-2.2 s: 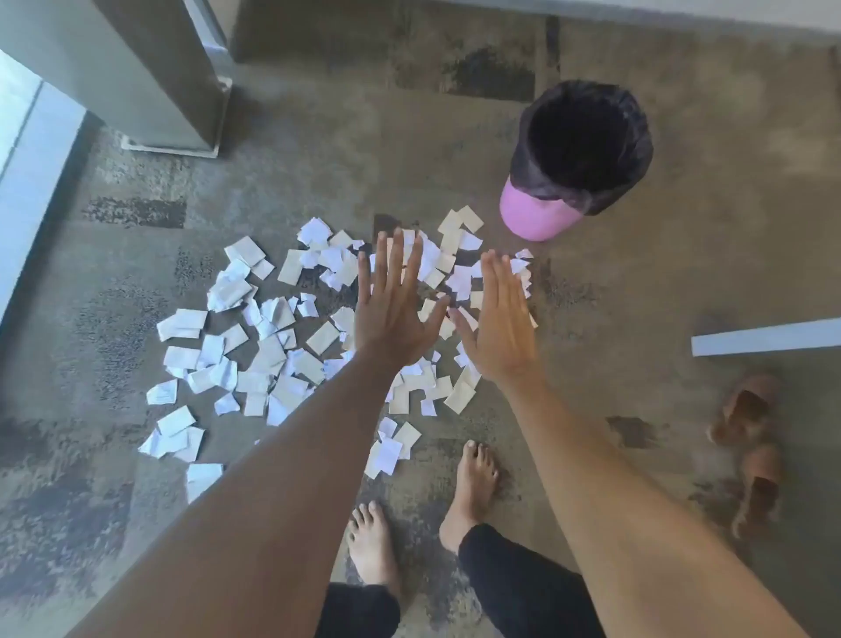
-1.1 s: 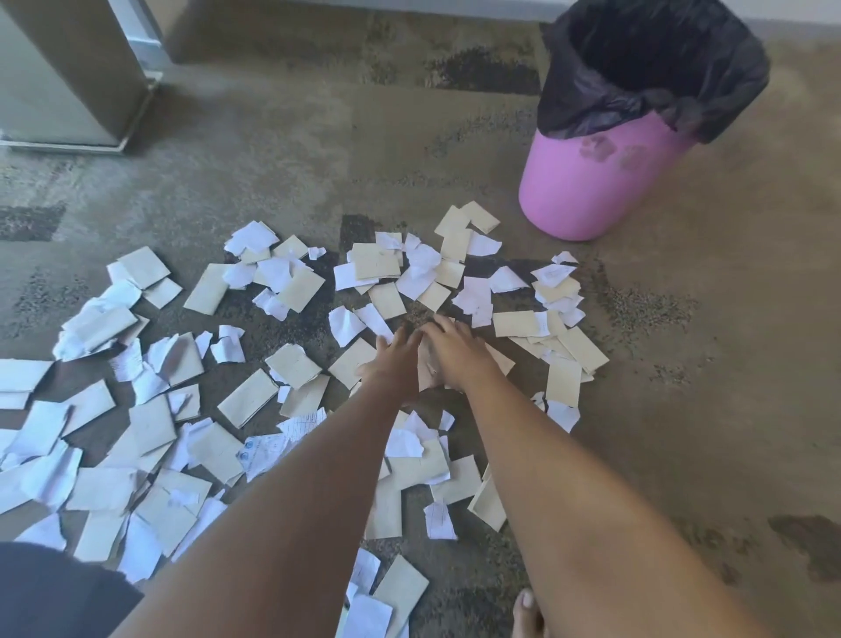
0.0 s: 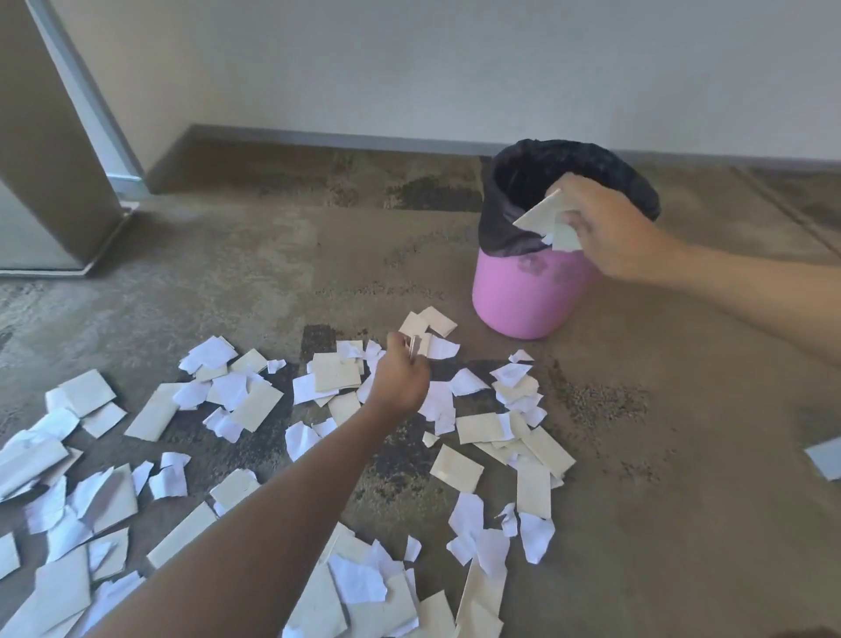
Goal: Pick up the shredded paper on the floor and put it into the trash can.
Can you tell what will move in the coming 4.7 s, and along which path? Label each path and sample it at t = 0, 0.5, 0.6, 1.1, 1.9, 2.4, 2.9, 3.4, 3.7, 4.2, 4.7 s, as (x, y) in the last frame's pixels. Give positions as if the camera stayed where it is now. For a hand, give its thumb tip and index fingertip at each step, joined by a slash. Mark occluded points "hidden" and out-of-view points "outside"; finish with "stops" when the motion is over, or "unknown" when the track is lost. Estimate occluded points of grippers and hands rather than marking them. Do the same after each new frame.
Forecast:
bunch of beige paper scraps: (417, 346) (533, 170) (558, 145) hidden hidden hidden hidden hidden hidden hidden hidden
bunch of white and beige paper scraps: (551, 221) (580, 154) (574, 173) hidden hidden hidden hidden hidden hidden hidden hidden
bunch of beige paper scraps: (480, 428) (480, 428) (480, 428) (480, 428) (480, 428) (493, 425) (500, 432) (489, 391) (481, 318) (572, 130) hidden
bunch of white and beige paper scraps: (518, 392) (518, 392) (518, 392) (518, 392) (518, 392) (511, 413) (514, 435) (520, 404) (536, 335) (636, 144) hidden
left hand: (410, 362)/(412, 358) (523, 200)/(518, 180) (545, 178)/(534, 151) (532, 206)/(534, 189) (521, 462)/(495, 383) (499, 449)/(493, 403) (472, 425)/(487, 412) (466, 398)/(474, 393) (470, 329)/(473, 336) (553, 159)/(549, 145) (548, 208)/(533, 171)
right hand: (565, 213)/(551, 209) (594, 159)/(588, 145) (580, 169)/(583, 150) (587, 226)/(605, 193) (501, 404)/(498, 358) (505, 442)/(496, 390) (518, 477)/(512, 428) (518, 416)/(535, 411) (537, 325)/(538, 320) (641, 163)/(653, 137) (585, 202)/(586, 166)

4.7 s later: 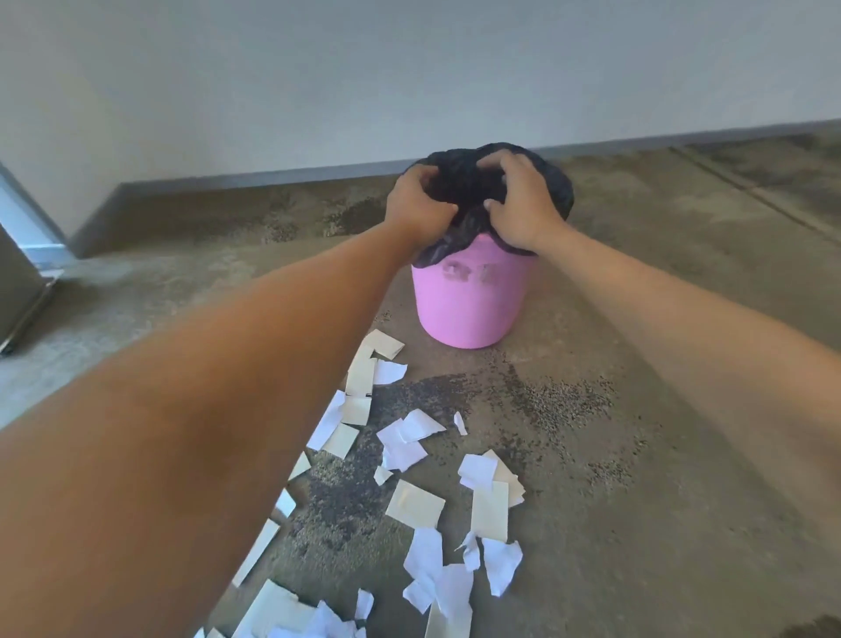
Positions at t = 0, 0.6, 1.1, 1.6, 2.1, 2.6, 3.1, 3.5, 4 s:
bunch of white and beige paper scraps: (406, 439) (406, 439) (395, 452) (376, 526) (383, 584) (380, 569) (295, 471) (265, 374) (328, 284)
bunch of white and beige paper scraps: (489, 497) (489, 497) (489, 497) (431, 612) outside outside (366, 555) (363, 393) (388, 218)
left hand: (448, 212)/(430, 177) (418, 435)/(400, 396) (448, 506)/(450, 447) outside/(432, 523) (387, 617)/(409, 552) (377, 594)/(387, 534) (310, 463)/(302, 450) (281, 382)/(270, 371) (347, 272)/(328, 267)
right hand: (487, 200)/(480, 164) (466, 388)/(462, 357) (429, 541)/(454, 489) outside/(421, 599) outside/(413, 623) outside (336, 552)/(351, 526) (335, 402)/(351, 377) (395, 232)/(387, 227)

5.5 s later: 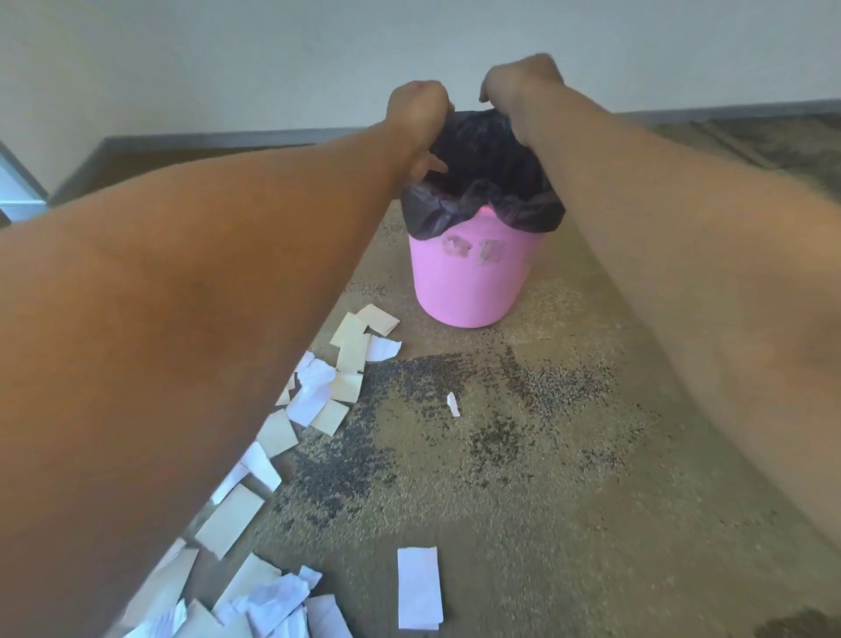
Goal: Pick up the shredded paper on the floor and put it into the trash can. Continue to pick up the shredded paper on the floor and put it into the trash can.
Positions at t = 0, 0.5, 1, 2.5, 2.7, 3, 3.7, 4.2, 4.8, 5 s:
bunch of white and beige paper scraps: (263, 602) (263, 602) (263, 602) outside outside outside (275, 627) (269, 628) (236, 527) (238, 456)
bunch of white and beige paper scraps: outside outside outside outside outside outside outside outside (254, 618) (279, 493)
left hand: (442, 118)/(455, 107) (287, 343)/(303, 335) (199, 522)/(208, 519) outside/(236, 595) outside/(233, 587) outside/(229, 596) outside/(221, 633) outside (243, 558)/(246, 544) (238, 473)/(236, 471)
right hand: (486, 94)/(496, 87) (295, 309)/(282, 291) (202, 578)/(197, 524) outside outside outside outside outside outside/(250, 610) (262, 515)/(261, 484)

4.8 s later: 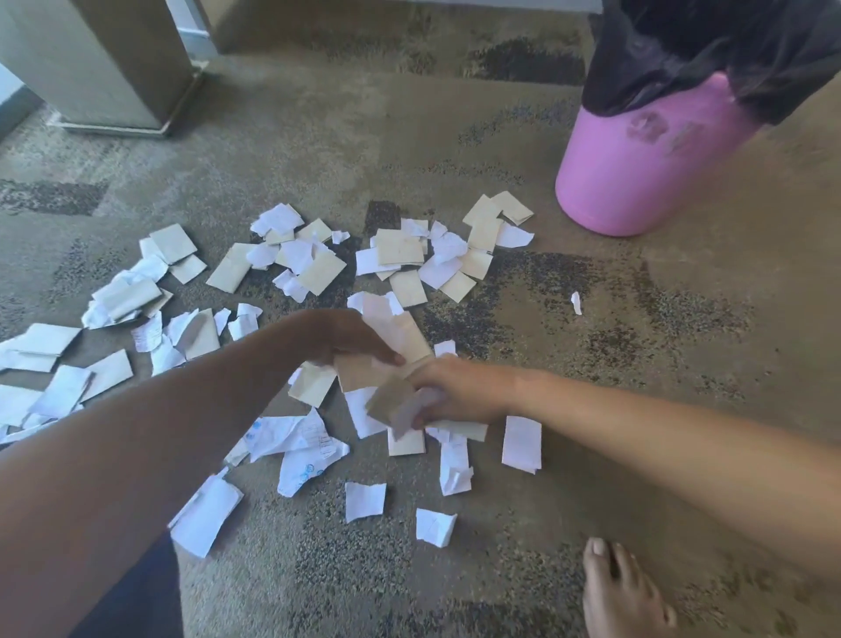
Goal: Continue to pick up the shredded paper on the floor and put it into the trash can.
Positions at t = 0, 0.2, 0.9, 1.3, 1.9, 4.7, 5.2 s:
bunch of white and beige paper scraps: (377, 349) (390, 289) outside outside hidden hidden hidden
bunch of white and beige paper scraps: (414, 404) (447, 316) outside outside hidden hidden hidden
bunch of white and beige paper scraps: hidden (406, 401) (406, 401) (406, 401) (406, 401) (409, 427) (411, 429)
bunch of mostly white paper scraps: (522, 443) (522, 443) (522, 443) (522, 443) (522, 443) hidden (487, 499)
left hand: (398, 364)/(393, 359) (400, 298)/(400, 295) outside outside (660, 14)/(656, 9) (397, 449)/(429, 411) (382, 444)/(457, 407)
right hand: (410, 422)/(401, 402) (430, 330)/(426, 309) outside outside outside unknown

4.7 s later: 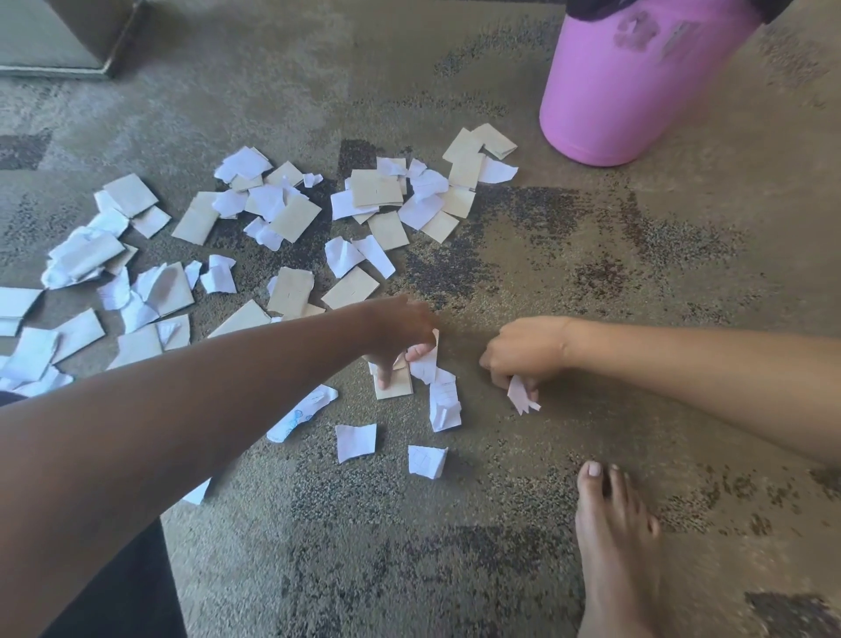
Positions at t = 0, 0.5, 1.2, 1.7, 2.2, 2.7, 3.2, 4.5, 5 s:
bunch of white and beige paper scraps: (397, 372) (397, 375) (382, 383) (366, 455) (362, 447) (288, 390) (265, 429) (278, 436) (254, 387)
bunch of mostly white paper scraps: hidden (475, 434) (449, 429) (438, 473) (438, 466) (371, 376) (298, 313) (294, 320) (309, 275)
left hand: (384, 392)/(415, 353) (369, 388)/(443, 348) (369, 412)/(392, 378) (357, 456)/(387, 440) (341, 443)/(381, 415) (270, 410)/(290, 369) (268, 406)/(264, 430) (276, 396)/(284, 418) (250, 391)/(251, 369)

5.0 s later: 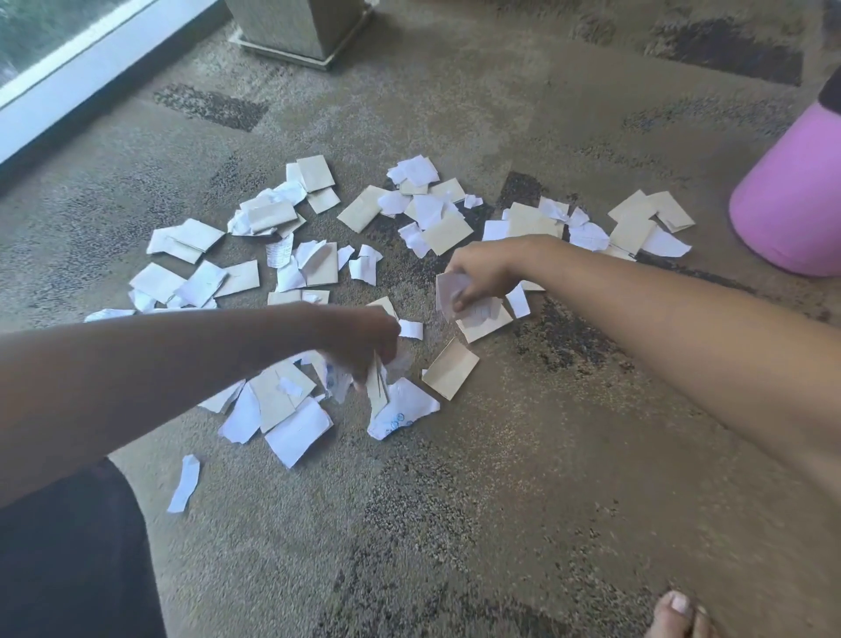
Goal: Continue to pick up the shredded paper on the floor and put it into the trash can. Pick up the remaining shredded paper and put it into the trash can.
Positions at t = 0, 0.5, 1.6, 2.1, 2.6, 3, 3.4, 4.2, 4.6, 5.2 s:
bunch of white and beige paper scraps: (372, 381) (384, 275) (548, 130) outside hidden hidden hidden hidden hidden hidden
bunch of mostly white paper scraps: (461, 297) (452, 399) (641, 142) outside outside hidden hidden hidden hidden hidden
bunch of white and beige paper scraps: (528, 224) (528, 224) (528, 224) (528, 224) (528, 224) (528, 224) (528, 224) (525, 245) (528, 246) (529, 257)
bunch of white and beige paper scraps: (589, 239) (589, 239) (589, 239) (589, 239) (589, 239) (589, 239) (589, 239) (572, 265) (571, 269) (575, 312)
left hand: (366, 383)/(373, 363) (389, 297)/(376, 278) (559, 159)/(545, 136) outside outside outside (604, 202)/(602, 186) (515, 270)/(535, 226) (512, 258)/(525, 235) (505, 247)/(524, 233)
right hand: (455, 311)/(465, 298) (462, 385)/(454, 387) (651, 146)/(657, 139) outside outside outside (730, 133)/(725, 111) (554, 297)/(549, 223) (561, 290)/(552, 253) (570, 306)/(570, 285)

